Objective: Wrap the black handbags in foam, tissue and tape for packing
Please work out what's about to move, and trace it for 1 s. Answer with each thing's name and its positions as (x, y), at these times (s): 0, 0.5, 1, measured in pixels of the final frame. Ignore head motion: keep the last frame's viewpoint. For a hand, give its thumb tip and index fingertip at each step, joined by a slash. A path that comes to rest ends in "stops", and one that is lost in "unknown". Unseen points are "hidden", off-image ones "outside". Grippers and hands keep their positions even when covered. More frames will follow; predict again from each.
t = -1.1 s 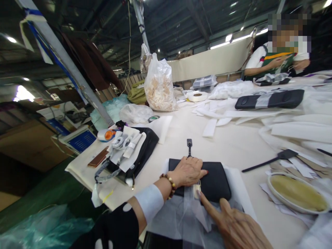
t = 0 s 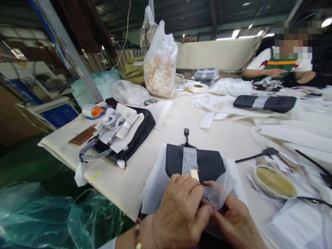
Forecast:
translucent tissue strip: (218, 192) (201, 194) (209, 197)
left hand: (210, 204)/(207, 190) (188, 185)/(187, 193) (201, 191)/(193, 189)
right hand: (206, 199)/(203, 186) (221, 199)/(217, 183) (233, 196)/(228, 183)

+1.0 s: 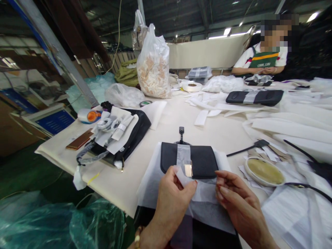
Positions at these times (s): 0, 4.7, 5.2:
translucent tissue strip: (200, 188) (128, 179) (185, 190)
left hand: (193, 184)/(185, 182) (135, 171)/(139, 176) (155, 185)/(163, 189)

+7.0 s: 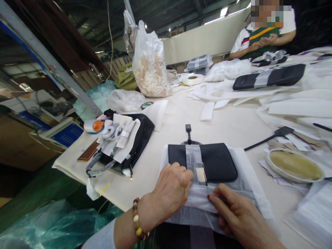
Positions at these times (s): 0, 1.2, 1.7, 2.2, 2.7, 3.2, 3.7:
left hand: (188, 181)/(187, 185) (190, 187)/(193, 190) (194, 188)/(192, 186) unknown
right hand: (209, 193)/(216, 208) (211, 196)/(214, 210) (215, 199)/(220, 214) (218, 199)/(228, 216) (220, 194)/(228, 210) (217, 192)/(221, 202) (219, 191)/(219, 197)

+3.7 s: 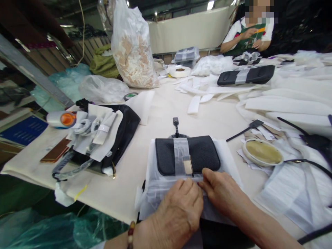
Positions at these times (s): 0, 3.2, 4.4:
left hand: (198, 198)/(201, 191) (205, 213)/(201, 191) (202, 213)/(201, 192)

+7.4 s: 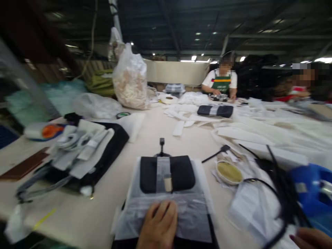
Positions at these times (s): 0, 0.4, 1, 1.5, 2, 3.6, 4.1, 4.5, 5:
left hand: (173, 227)/(178, 210) (174, 228)/(177, 211) (171, 223)/(176, 210) (169, 223)/(173, 211) (177, 227)/(178, 205) (174, 220)/(178, 207) unknown

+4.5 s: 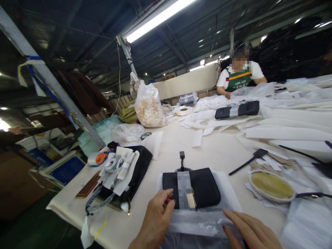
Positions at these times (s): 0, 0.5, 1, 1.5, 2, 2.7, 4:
black handbag with gold clasp: (194, 214) (197, 214) (199, 211) (200, 212) (199, 211) (199, 210) (205, 223)
left hand: (171, 200)/(175, 193) (171, 181)/(177, 170) (176, 177)/(178, 173) (176, 176)/(178, 175) stops

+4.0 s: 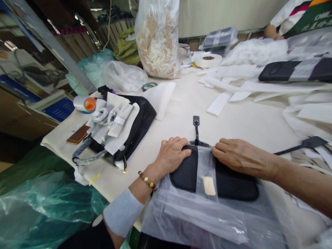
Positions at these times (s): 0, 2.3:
black handbag with gold clasp: (213, 202) (210, 215)
left hand: (190, 149)/(190, 149) outside

